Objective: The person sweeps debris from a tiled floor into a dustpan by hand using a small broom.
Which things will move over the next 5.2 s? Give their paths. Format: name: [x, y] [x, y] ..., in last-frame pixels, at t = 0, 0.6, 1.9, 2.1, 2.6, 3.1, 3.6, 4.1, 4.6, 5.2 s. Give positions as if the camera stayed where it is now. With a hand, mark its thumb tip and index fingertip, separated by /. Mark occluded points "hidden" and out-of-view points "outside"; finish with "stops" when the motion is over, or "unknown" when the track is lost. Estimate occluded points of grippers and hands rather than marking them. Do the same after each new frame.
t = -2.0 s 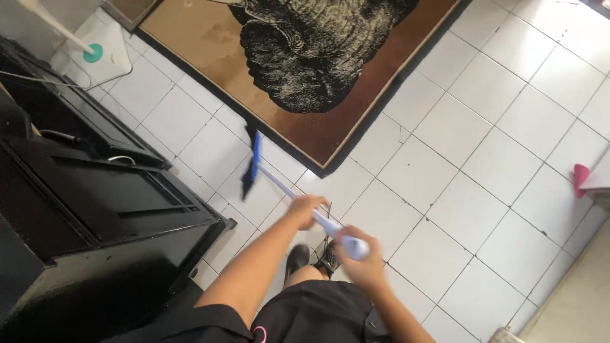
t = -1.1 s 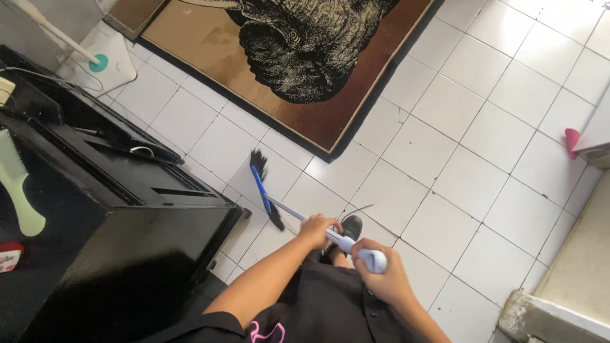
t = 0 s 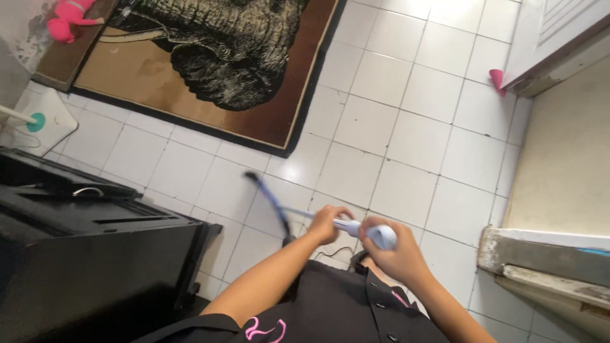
blue broom with white handle and black bristles: [297, 212] [358, 193] [464, 165] [439, 143] [451, 27] [440, 15] outside [473, 12] [529, 5] [512, 41]
left hand: [335, 226]/[351, 219] [399, 226]/[408, 217] [499, 234]/[517, 228] [462, 210]/[480, 210] [466, 111]/[470, 99] [422, 90]/[436, 94] [444, 53]/[464, 49] [457, 92]/[475, 92] [523, 97]/[545, 87] [496, 109]/[518, 112]
right hand: [362, 237]/[363, 237] [470, 260]/[465, 250] [524, 237]/[511, 232] [516, 231]/[498, 220] [483, 96]/[481, 98] [455, 33]/[448, 24] [486, 8]/[473, 2] [524, 35]/[511, 25] [608, 60]/[591, 56] [570, 85]/[563, 81]

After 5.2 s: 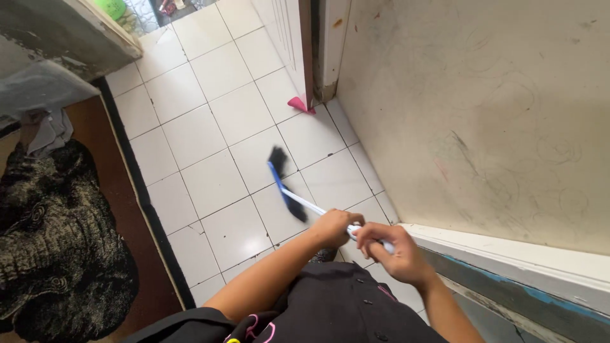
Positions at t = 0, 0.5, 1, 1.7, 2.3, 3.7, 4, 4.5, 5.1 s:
blue broom with white handle and black bristles: [305, 202] [350, 166] [292, 193] [298, 171] [194, 103] [176, 167] [191, 135] [208, 66] [221, 98]
left hand: [347, 234]/[364, 223] [384, 217]/[402, 194] [341, 220]/[353, 209] [351, 214]/[361, 208] [265, 141]/[276, 121] [234, 167]/[240, 157] [248, 139]/[245, 121] [277, 89]/[270, 76] [272, 105]/[276, 88]
right hand: [369, 245]/[361, 249] [368, 217]/[370, 222] [370, 217]/[358, 223] [377, 206]/[363, 207] [259, 106]/[238, 111] [201, 123]/[195, 133] [219, 89]/[212, 95] [255, 41]/[247, 52] [253, 55]/[247, 60]

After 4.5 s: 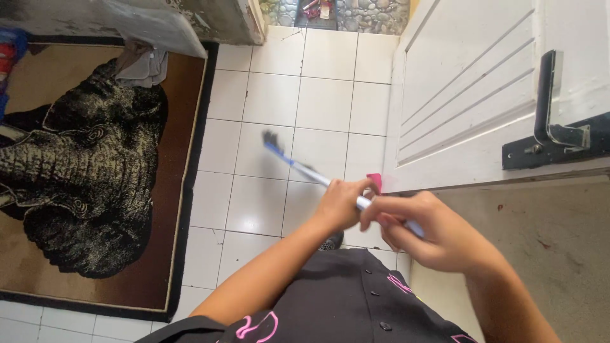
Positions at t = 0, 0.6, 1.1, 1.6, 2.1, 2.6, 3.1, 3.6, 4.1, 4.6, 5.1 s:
blue broom with white handle and black bristles: [313, 173] [306, 191] [309, 169] [303, 164] [339, 132] [301, 120] [293, 55] [297, 69] [346, 22] [356, 37] outside
left hand: [371, 213]/[371, 194] [353, 205]/[367, 189] [369, 212]/[372, 193] [351, 188]/[363, 175] [383, 200]/[396, 194] [316, 185]/[331, 191] [315, 133]/[324, 130] [304, 128]/[316, 133] [369, 100]/[381, 94] [367, 108]/[377, 106] [375, 52]/[385, 50]
right hand: [391, 227]/[374, 234] [372, 203]/[361, 200] [387, 217]/[370, 218] [359, 189]/[345, 186] [410, 201]/[392, 196] [330, 182]/[316, 175] [316, 126]/[312, 118] [303, 115]/[295, 112] [374, 67]/[369, 64] [392, 63]/[386, 59] [406, 19]/[399, 16]

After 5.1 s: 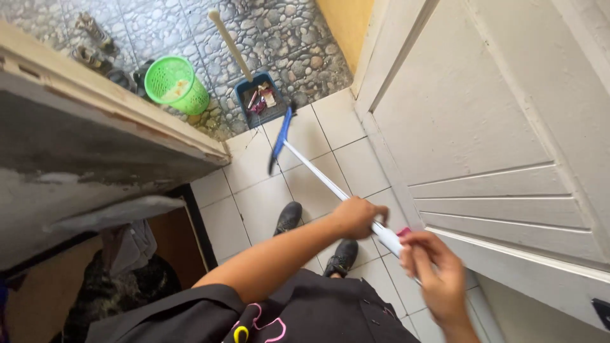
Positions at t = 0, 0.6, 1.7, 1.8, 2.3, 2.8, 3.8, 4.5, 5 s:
blue broom with white handle and black bristles: [316, 171] [288, 129] [276, 114] [278, 113] [356, 181] [314, 146] [295, 227] [326, 302] [232, 162]
left hand: [372, 232]/[379, 225] [305, 189]/[318, 188] [305, 176]/[315, 175] [310, 180]/[324, 179] [336, 243]/[351, 245] [323, 210]/[335, 209] [308, 279]/[321, 280] outside [255, 222]/[269, 219]
right hand: [412, 250]/[403, 247] [317, 182]/[308, 180] [315, 165]/[305, 163] [323, 176]/[313, 172] [320, 222]/[315, 211] [327, 204]/[317, 199] [312, 322]/[301, 313] outside [240, 244]/[238, 238]

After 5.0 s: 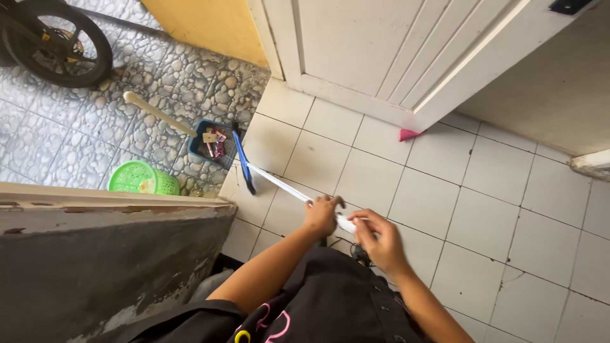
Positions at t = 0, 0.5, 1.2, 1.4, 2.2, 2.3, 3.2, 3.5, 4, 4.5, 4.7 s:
blue broom with white handle and black bristles: [280, 184] [353, 219] [323, 183] [380, 197] [331, 202] [376, 217] [421, 273] outside [489, 334] [388, 282] [477, 315]
left hand: [335, 216]/[341, 204] [399, 265]/[406, 260] [390, 243]/[406, 237] [403, 260]/[421, 253] [382, 252]/[398, 246] [412, 280]/[436, 277] [437, 313]/[447, 311] outside outside [414, 316]/[427, 310] outside
right hand: [354, 220]/[346, 220] [406, 255]/[393, 253] [438, 255]/[421, 254] [393, 255]/[389, 249] [411, 274]/[401, 268] [442, 319]/[437, 307] outside outside outside outside outside

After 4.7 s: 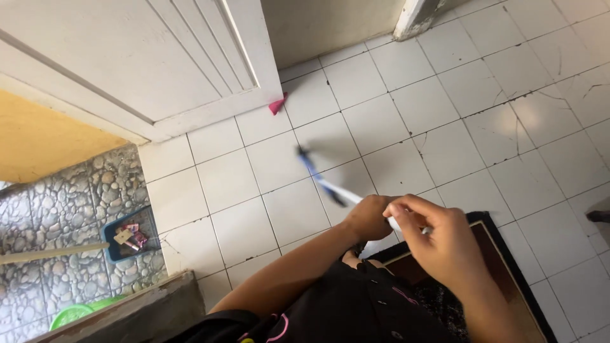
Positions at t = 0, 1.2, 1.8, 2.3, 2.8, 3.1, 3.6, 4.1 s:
blue broom with white handle and black bristles: [341, 191] [410, 160] [409, 171] [465, 138] [447, 150] [394, 159] [487, 64] [431, 66]
left hand: [392, 223]/[398, 216] [462, 196]/[468, 186] [448, 201]/[451, 187] [517, 177]/[526, 163] [489, 184]/[495, 168] [434, 177]/[437, 168] [503, 115]/[509, 109] [466, 91]/[467, 94]
right hand: [392, 215]/[387, 213] [488, 181]/[480, 181] [494, 169]/[485, 173] [599, 143]/[583, 147] [548, 148]/[539, 152] [488, 145]/[478, 152] [518, 98]/[519, 96] [480, 56]/[474, 58]

